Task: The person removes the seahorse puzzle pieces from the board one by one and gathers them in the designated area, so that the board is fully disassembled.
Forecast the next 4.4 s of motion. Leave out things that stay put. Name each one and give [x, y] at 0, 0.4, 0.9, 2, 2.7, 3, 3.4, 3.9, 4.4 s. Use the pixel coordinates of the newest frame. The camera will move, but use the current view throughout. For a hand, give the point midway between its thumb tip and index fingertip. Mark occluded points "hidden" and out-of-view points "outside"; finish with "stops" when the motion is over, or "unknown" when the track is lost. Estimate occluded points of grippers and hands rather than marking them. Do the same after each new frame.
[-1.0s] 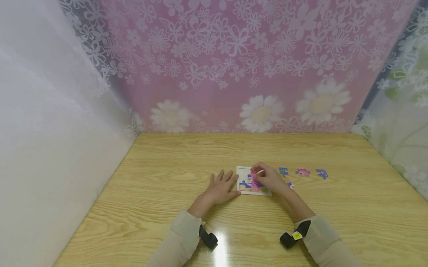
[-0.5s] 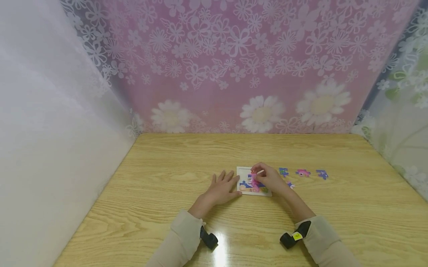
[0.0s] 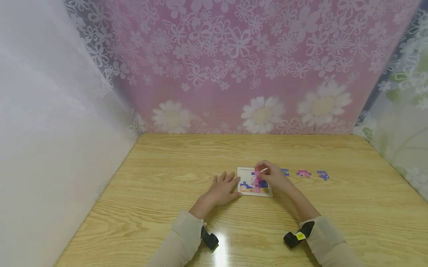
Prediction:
pink puzzle piece with white patch: [257, 177] [266, 174] [283, 174] [306, 182] [309, 186] stops
right hand: [261, 171] [269, 168] [285, 169] [310, 175] [311, 179] stops

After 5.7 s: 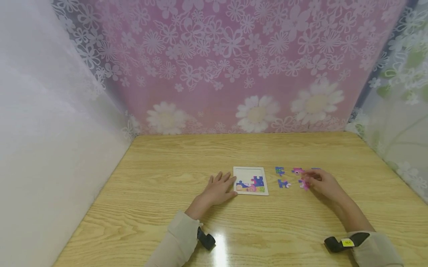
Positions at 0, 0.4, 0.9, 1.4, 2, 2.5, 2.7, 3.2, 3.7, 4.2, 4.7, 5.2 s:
blue puzzle piece with pink tab: [258, 181] [258, 181] [258, 181] [258, 181] [258, 181] [258, 180] [258, 180] [258, 180] [258, 180] [258, 179] [259, 174] [261, 172]
right hand: [308, 175] [293, 171] [269, 170] [262, 176] [261, 178] [261, 178] [261, 178] [262, 178] [262, 176] [262, 176] [266, 172] [267, 171]

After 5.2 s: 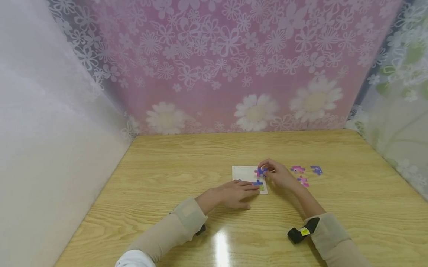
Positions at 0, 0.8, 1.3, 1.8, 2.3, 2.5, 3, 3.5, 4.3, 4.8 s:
blue puzzle piece with pink tab: [260, 171] [278, 169] [293, 170] [308, 172] [317, 174] [320, 176] [321, 180] stops
left hand: [260, 198] [242, 179] [240, 182] [240, 182] unknown
right hand: [266, 169] [282, 165] [298, 166] [312, 168] [322, 171] [325, 173] [325, 177] [325, 179] stops

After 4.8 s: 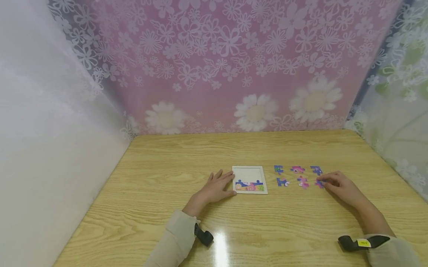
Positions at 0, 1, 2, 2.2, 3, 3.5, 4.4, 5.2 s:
right hand: [325, 180] [327, 178] [294, 172] [281, 172] [248, 178] [245, 181] stops

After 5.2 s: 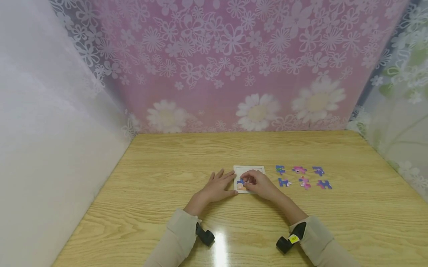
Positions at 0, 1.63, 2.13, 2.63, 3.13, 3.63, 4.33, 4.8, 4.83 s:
blue and peach corner puzzle piece: [241, 185] [240, 183] [249, 181] [267, 183] [283, 186] [288, 190] [288, 197] stops
right hand: [247, 181] [246, 178] [254, 175] [272, 177] [286, 180] [293, 183] [293, 191] stops

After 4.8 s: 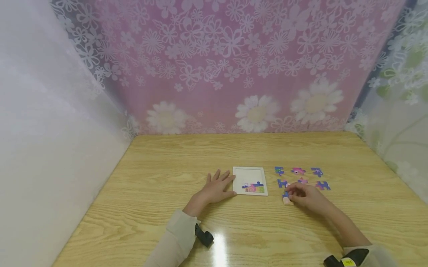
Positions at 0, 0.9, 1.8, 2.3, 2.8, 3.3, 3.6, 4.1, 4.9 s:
right hand: [291, 193] [291, 194] [290, 190] [277, 183] [259, 179] [257, 182] [256, 184] stops

